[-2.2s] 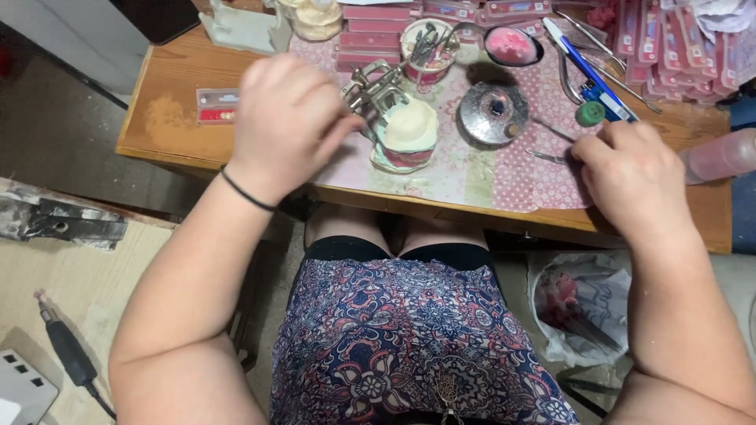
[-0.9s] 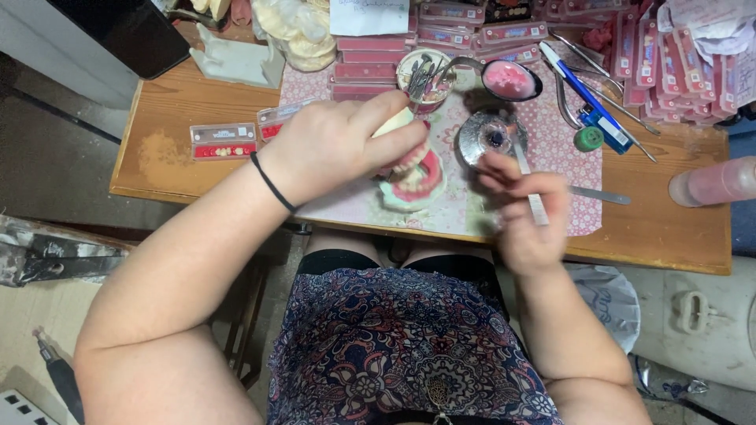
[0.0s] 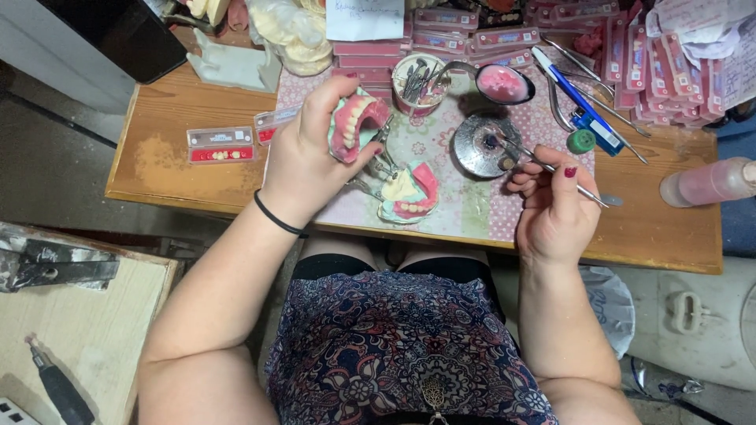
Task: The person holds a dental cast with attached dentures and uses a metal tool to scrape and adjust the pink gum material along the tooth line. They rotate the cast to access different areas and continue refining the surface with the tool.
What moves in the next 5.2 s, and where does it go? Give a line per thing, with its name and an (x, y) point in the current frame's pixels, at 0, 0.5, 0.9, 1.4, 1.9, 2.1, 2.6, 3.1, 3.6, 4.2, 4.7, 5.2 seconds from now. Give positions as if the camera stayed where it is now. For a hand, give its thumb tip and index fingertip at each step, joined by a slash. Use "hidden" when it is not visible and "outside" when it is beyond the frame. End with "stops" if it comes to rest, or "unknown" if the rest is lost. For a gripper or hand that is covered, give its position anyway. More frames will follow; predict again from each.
dental casts with dentures on metal articulator: (380, 159) (432, 218) (442, 242) (446, 249) (439, 248) stops
metal wax spatula tool: (550, 169) (553, 169) (589, 138) (591, 142) (493, 208) (491, 219) (595, 143) (555, 183) (486, 229) (545, 201) (565, 179) (621, 139)
left hand: (376, 149)/(349, 85) (447, 193)/(434, 115) (449, 220)/(456, 178) (455, 228)/(461, 187) (455, 227)/(460, 177) (452, 227)/(460, 176) (453, 228)/(460, 181) (450, 230)/(456, 180) stops
right hand: (566, 163)/(542, 155) (585, 166)/(562, 161) (609, 133)/(592, 133) (620, 144)/(597, 143) (523, 222)/(508, 215) (506, 237)/(497, 225) (623, 144)/(604, 139) (584, 189)/(567, 185) (502, 250)/(490, 235) (572, 212)/(560, 206) (595, 173)/(582, 178) (642, 133)/(635, 133)

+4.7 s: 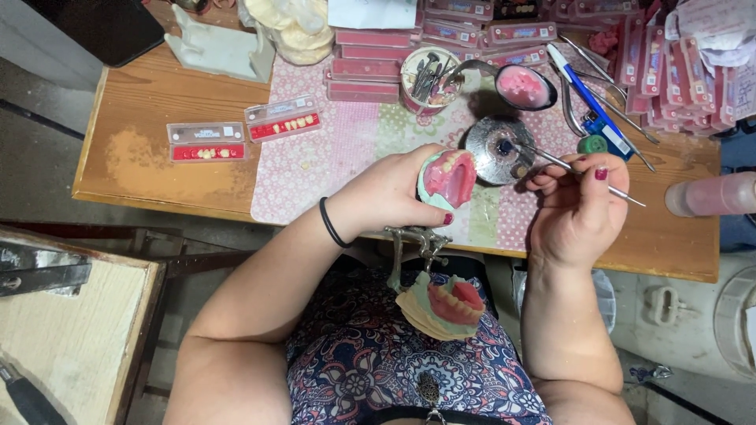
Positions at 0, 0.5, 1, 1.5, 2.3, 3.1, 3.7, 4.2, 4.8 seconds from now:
dental casts with dentures on metal articulator: (433, 240) (434, 240) (435, 239) (419, 226) (180, 287) (242, 253) (374, 217) (378, 219) (384, 220)
metal wax spatula tool: (574, 172) (635, 132) (640, 138) (578, 161) (573, 154) stops
left hand: (445, 220)/(452, 165) (443, 220)/(453, 163) (444, 220)/(452, 162) (431, 206)/(436, 159) (188, 255)/(163, 191) (253, 230)/(237, 156) (395, 202)/(425, 158) (407, 211)/(433, 174) (414, 215)/(432, 177)
right hand: (597, 165)/(583, 169) (650, 125)/(642, 124) (648, 129)/(645, 125) (580, 166)/(577, 156) (329, 224)/(367, 131) (340, 141)/(339, 137) (493, 147)/(497, 137) (453, 160)/(461, 147) (432, 182)/(440, 171)

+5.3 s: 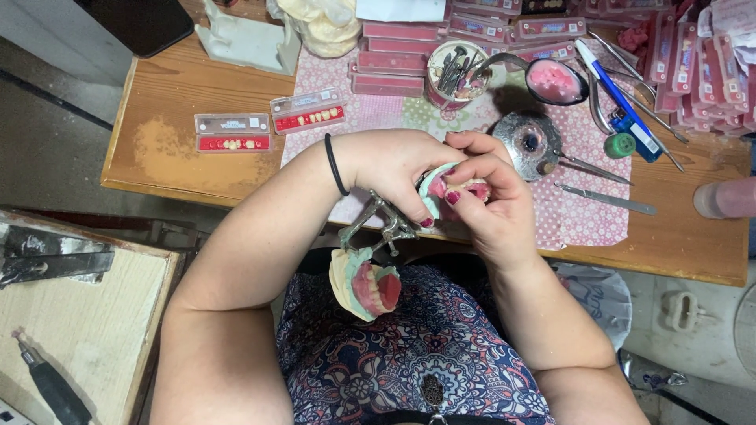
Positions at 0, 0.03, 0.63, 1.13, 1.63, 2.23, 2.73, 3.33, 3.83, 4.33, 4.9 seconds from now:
dental casts with dentures on metal articulator: (396, 227) (396, 227) (396, 227) (400, 227) (405, 234) (408, 227) (406, 220) (403, 221) (402, 215) (432, 167) (447, 198)
left hand: (427, 225)/(444, 185) (427, 226)/(444, 185) (427, 225)/(443, 184) (432, 224)/(449, 185) (435, 228)/(452, 189) (437, 220)/(446, 182) (434, 209)/(452, 171) (419, 206)/(446, 174) (420, 203)/(455, 166) (447, 138)/(438, 33) (440, 159)/(487, 127)
right hand: (448, 189)/(455, 181) (448, 188)/(455, 181) (447, 191)/(453, 181) (454, 194)/(481, 160) (466, 194)/(488, 169) (472, 179)/(470, 160) (471, 180)/(474, 154) (596, 69)/(594, 52) (682, 93)/(714, 38) (413, 214)/(513, 126) (416, 236)/(453, 142)

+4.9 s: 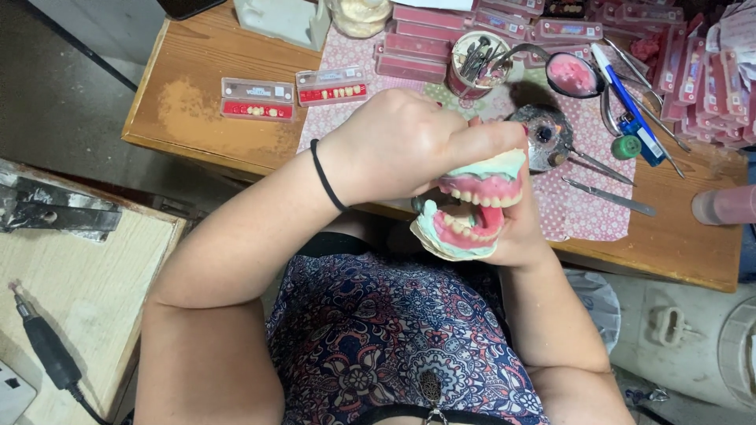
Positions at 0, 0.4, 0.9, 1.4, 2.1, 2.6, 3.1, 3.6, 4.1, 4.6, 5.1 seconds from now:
dental casts with dentures on metal articulator: (470, 198) (476, 201) (475, 196) (474, 196) (473, 198) (482, 197) (469, 169) (467, 157) (454, 145) (467, 151) (469, 151)
metal wax spatula tool: (600, 166) (600, 166) (600, 166) (600, 166) (600, 166) (600, 166) (600, 166) (600, 166) (608, 184) (637, 201) (629, 185)
left hand: (466, 161)/(517, 132) (464, 141)/(511, 143) (423, 178)/(471, 139) (440, 193)/(472, 143) (443, 194)/(473, 146) (461, 235)/(487, 147) (437, 189)/(449, 129) (464, 196)/(440, 115) (458, 181)/(428, 108) (476, 187)/(462, 116) (468, 193)/(461, 108)
right hand: (435, 234)/(480, 145) (454, 246)/(512, 131) (455, 235)/(500, 146) (452, 230)/(502, 147) (464, 220)/(504, 150) (460, 241)/(508, 148) (446, 224)/(510, 139) (443, 240)/(514, 167) (622, 201)/(621, 196) (621, 201)/(628, 197) (642, 184)/(627, 182)

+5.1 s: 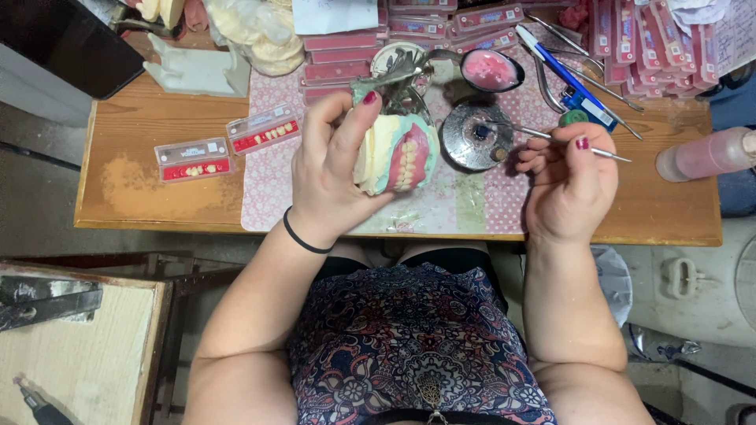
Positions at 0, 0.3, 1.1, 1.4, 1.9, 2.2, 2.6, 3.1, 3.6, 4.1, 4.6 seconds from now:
dental casts with dentures on metal articulator: (396, 142) (401, 148) (404, 146) (407, 147) (406, 152) (402, 152) (402, 154) (403, 154) (404, 150) stops
metal wax spatula tool: (560, 141) (571, 112) (576, 129) (563, 138) (538, 165) (515, 172) (515, 166) (524, 180) (576, 111) (575, 107) (556, 140)
left hand: (411, 181)/(370, 104) (423, 192)/(384, 116) (415, 186)/(382, 113) (417, 185)/(388, 116) (420, 182)/(391, 120) (423, 185)/(390, 120) (421, 176)/(392, 119) (423, 182)/(392, 119) (420, 186)/(388, 117) (420, 183)/(391, 116) (427, 187)/(395, 117)
right hand: (575, 137)/(563, 137) (585, 109)/(578, 106) (591, 129)/(579, 121) (580, 138)/(570, 133) (560, 160)/(542, 159) (530, 169)/(516, 165) (531, 162)/(517, 160) (541, 174)/(526, 173) (602, 106)/(584, 108) (601, 99)/(581, 99) (584, 136)/(567, 134)

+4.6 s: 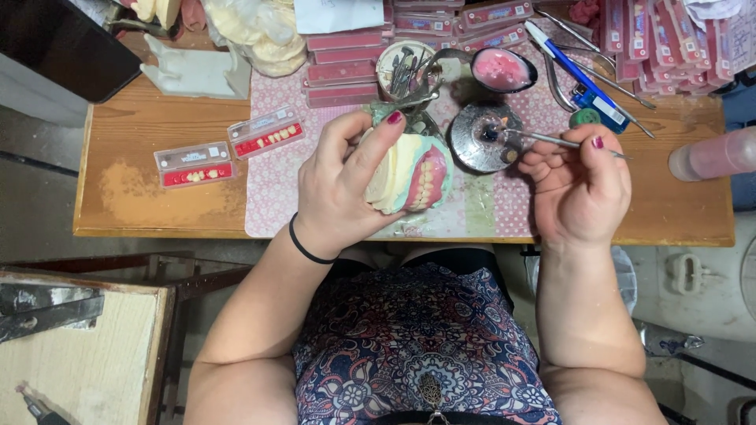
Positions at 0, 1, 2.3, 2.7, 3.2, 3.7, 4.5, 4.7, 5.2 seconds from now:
metal wax spatula tool: (558, 142) (523, 168) (527, 152) (569, 139) (569, 142) (571, 144) (588, 108) (586, 111) (578, 122)
right hand: (587, 139)/(570, 137) (548, 166)/(531, 162) (555, 147)/(535, 146) (589, 128)/(575, 133) (593, 128)/(577, 136) (593, 131)/(579, 140) (613, 98)/(590, 102) (604, 99)/(585, 102) (608, 112)/(580, 117)

